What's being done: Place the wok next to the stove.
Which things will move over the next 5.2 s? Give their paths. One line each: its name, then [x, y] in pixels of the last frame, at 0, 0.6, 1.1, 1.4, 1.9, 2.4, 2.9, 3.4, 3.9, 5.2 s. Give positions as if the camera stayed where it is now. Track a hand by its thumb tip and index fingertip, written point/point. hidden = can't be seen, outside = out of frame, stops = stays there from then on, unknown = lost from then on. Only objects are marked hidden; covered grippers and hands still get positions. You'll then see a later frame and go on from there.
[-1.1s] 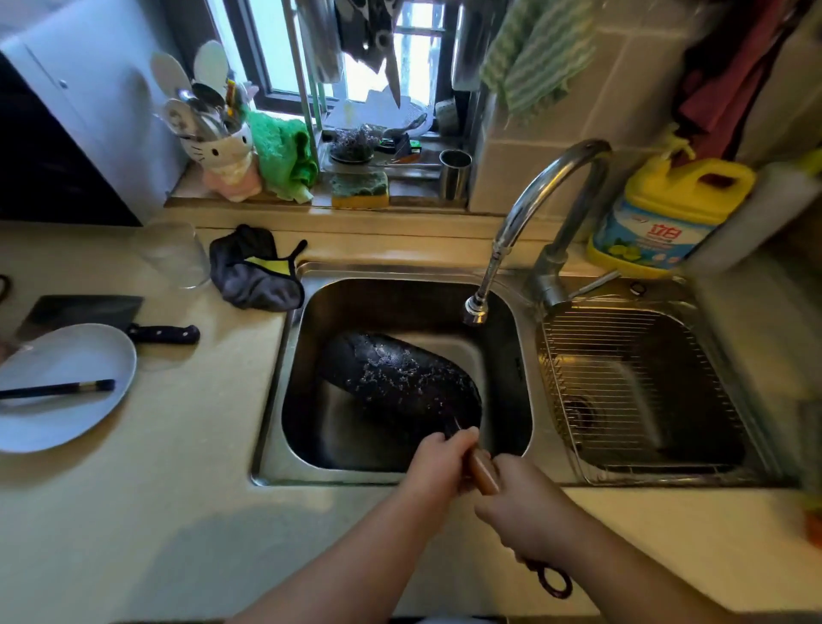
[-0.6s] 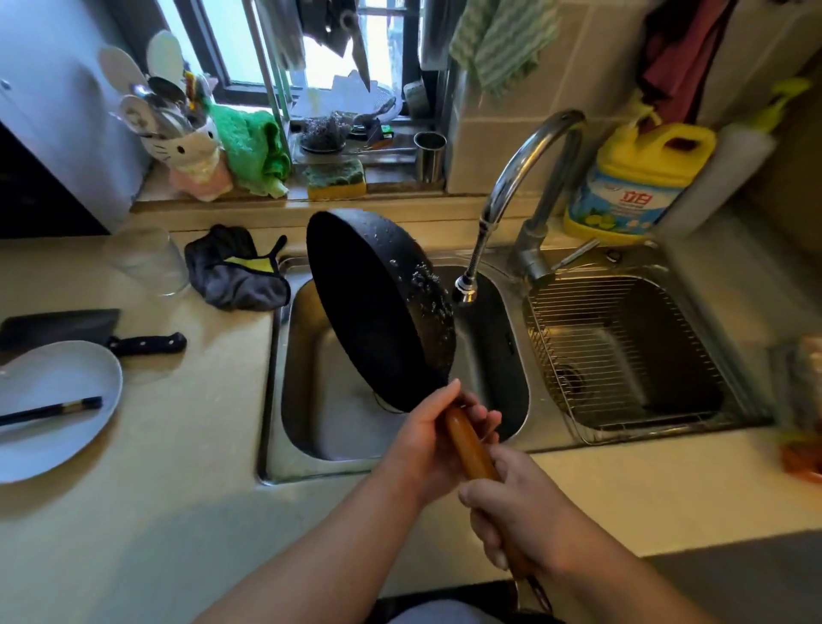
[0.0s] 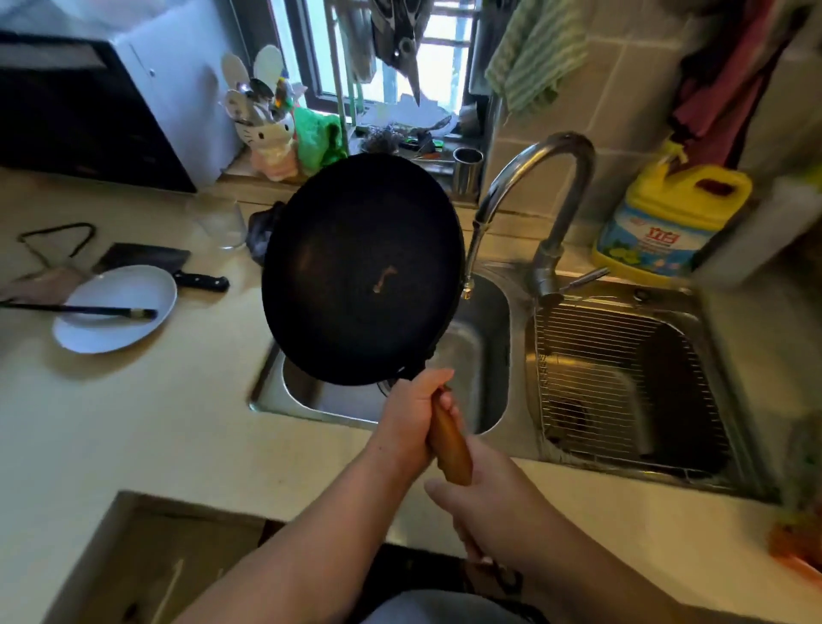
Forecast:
black wok with wooden handle: [365, 273] [236, 518] hidden hidden hidden hidden hidden hidden hidden hidden
left hand: [454, 376]/[447, 390] [407, 511]/[418, 533] outside unknown
right hand: [421, 480]/[424, 453] outside outside unknown

